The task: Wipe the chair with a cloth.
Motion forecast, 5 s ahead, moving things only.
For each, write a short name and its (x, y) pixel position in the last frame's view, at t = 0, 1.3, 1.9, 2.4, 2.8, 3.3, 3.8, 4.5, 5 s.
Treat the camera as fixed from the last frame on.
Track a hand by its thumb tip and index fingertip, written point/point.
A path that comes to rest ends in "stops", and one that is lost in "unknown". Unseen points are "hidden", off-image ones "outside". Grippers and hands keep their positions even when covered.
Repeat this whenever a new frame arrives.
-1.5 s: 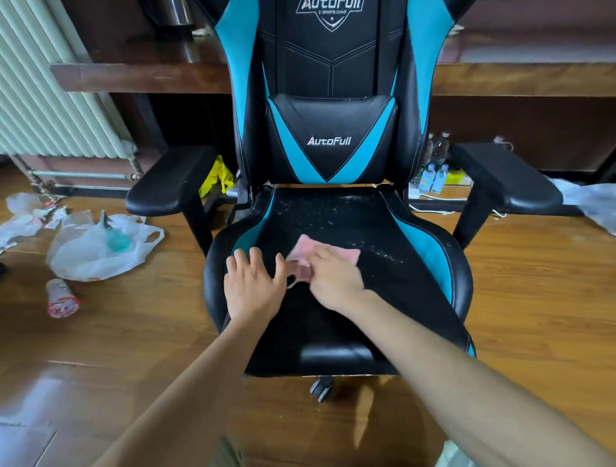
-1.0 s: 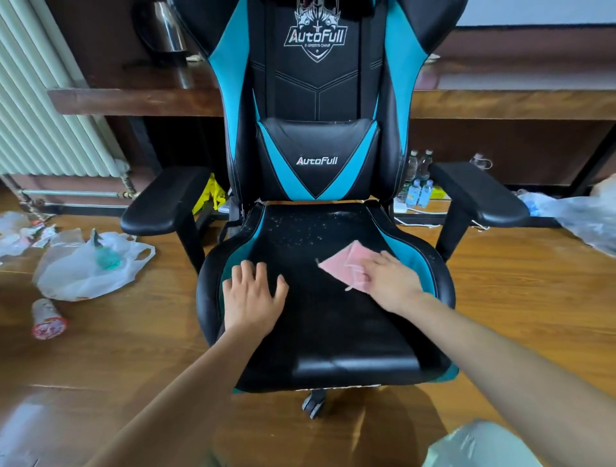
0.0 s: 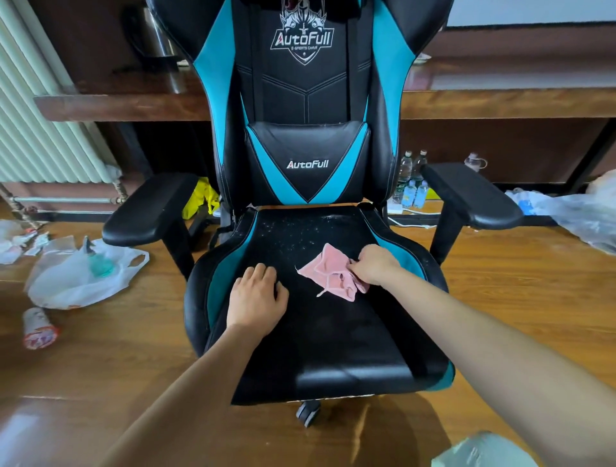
pink cloth: (332, 272) (344, 290) (353, 267) (246, 250) (313, 236) (264, 252) (265, 249) (261, 239) (254, 212)
left hand: (277, 287)/(270, 289) (277, 282)/(269, 281) (272, 281)/(247, 267) (276, 279)/(242, 270) (269, 274)/(239, 270) (270, 271)/(243, 267) (270, 262)/(242, 260) (271, 256)/(249, 252) (265, 254)/(252, 237)
right hand: (348, 263)/(361, 270) (356, 308)/(344, 292) (362, 284)/(351, 271) (257, 261)/(248, 260) (317, 263)/(315, 254) (278, 261)/(268, 264) (278, 259)/(270, 264) (270, 250)/(266, 256) (265, 222)/(255, 213)

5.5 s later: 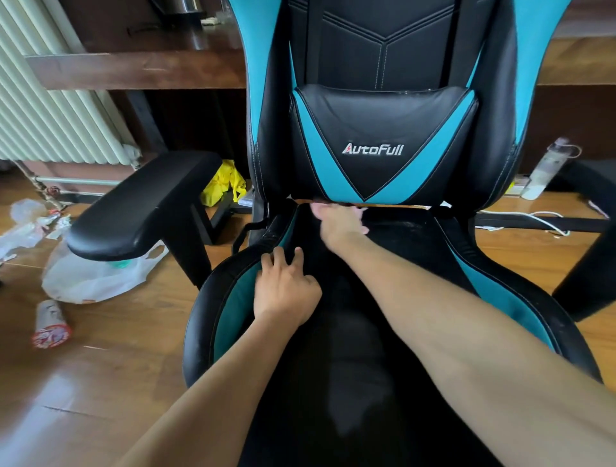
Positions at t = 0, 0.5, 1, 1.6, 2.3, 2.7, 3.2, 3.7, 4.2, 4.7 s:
pink cloth: (332, 211) (411, 214) (378, 218) (433, 232) (367, 265) (366, 216) (339, 236) (340, 276) (297, 218) (273, 228)
left hand: (302, 275)/(293, 246) (304, 277)/(293, 250) (306, 280)/(294, 253) (305, 283)/(295, 254) (306, 281)/(295, 251) (307, 286)/(287, 258) (307, 289)/(289, 262) (305, 282)/(292, 276) (313, 309)/(295, 277) (265, 306)/(227, 268)
right hand: (325, 235)/(317, 216) (411, 235)/(406, 218) (386, 233)/(377, 228) (437, 259)/(423, 249) (388, 300)/(353, 275) (375, 235)/(358, 222) (369, 253)/(335, 242) (377, 299)/(335, 299) (320, 231)/(288, 215) (297, 242)/(269, 233)

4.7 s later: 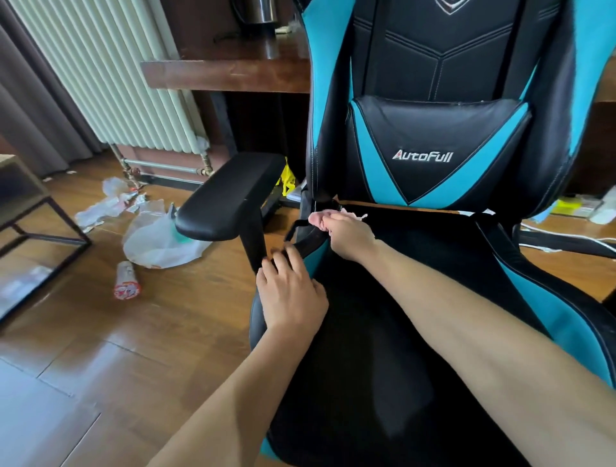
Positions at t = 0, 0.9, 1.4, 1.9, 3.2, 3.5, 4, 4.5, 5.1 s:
pink cloth: (323, 219) (309, 217) (304, 224) (280, 239) (302, 220) (262, 242) (258, 252) (306, 331) (265, 432)
left hand: (312, 281)/(284, 245) (290, 276)/(266, 268) (289, 274)/(265, 263) (289, 272)/(266, 263) (284, 256)/(260, 262) (230, 264)/(244, 264) (244, 312)/(262, 308) (277, 317)/(262, 315) (264, 330)/(270, 338)
right hand: (343, 233)/(319, 223) (332, 226)/(314, 216) (325, 227)/(305, 220) (302, 239)/(281, 234) (319, 228)/(302, 219) (293, 253)/(267, 242) (289, 268)/(266, 256) (333, 331)/(318, 338) (259, 428)/(258, 400)

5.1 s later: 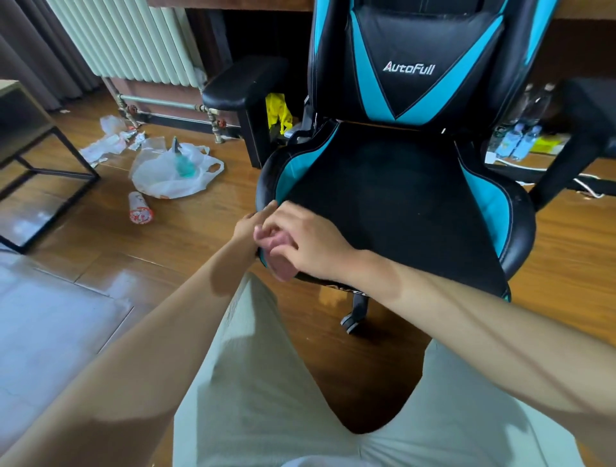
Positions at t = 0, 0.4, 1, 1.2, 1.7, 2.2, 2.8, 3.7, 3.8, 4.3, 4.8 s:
pink cloth: (277, 252) (308, 264) (318, 263) (372, 275) (393, 283) (412, 213) (441, 246) (495, 229) (494, 212) (506, 204) (479, 183)
left hand: (272, 206)/(277, 215) (276, 215)/(290, 239) (276, 201)/(265, 219) (278, 204)/(252, 197) (317, 217)/(324, 208) (387, 215)/(387, 201) (431, 199)/(421, 189) (456, 202)/(446, 179) (457, 203)/(448, 180) (453, 183)/(446, 169) (449, 184)/(448, 166)
right hand: (273, 249)/(271, 233) (314, 271)/(308, 264) (325, 271)/(317, 267) (384, 285)/(371, 271) (406, 291)/(393, 278) (424, 215)/(424, 210) (456, 255)/(443, 240) (505, 239)/(492, 224) (509, 214)/(497, 205) (523, 203)/(521, 192) (470, 167)/(468, 150)

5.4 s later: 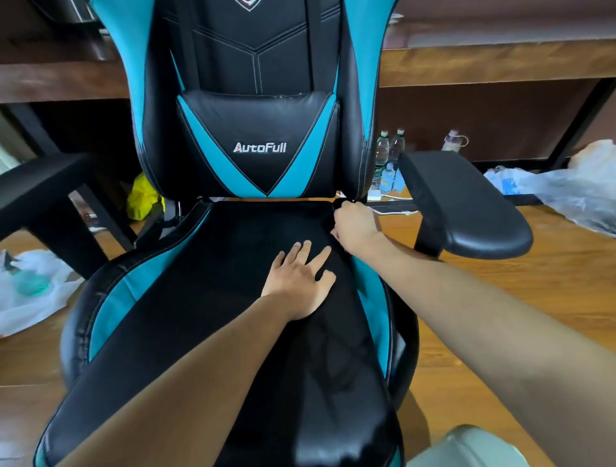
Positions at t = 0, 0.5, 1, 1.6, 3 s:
pink cloth: (336, 232) (340, 236) (357, 268) (400, 273) (335, 284)
left hand: (326, 270)/(326, 243) (329, 267)/(327, 241) (338, 269)/(329, 250) (349, 276)/(337, 250) (347, 276)/(355, 239)
right hand: (338, 228)/(346, 223) (340, 245)/(350, 237) (368, 276)/(360, 254) (415, 283)/(416, 262) (371, 271)/(370, 258)

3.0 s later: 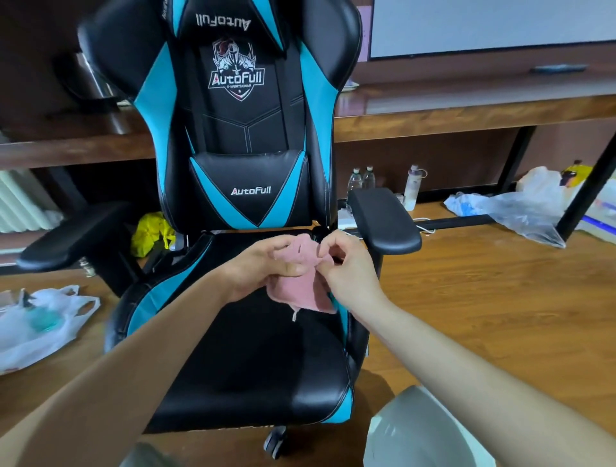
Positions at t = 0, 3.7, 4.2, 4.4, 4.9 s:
pink cloth: (301, 275) hidden (328, 226) (270, 254) (279, 296)

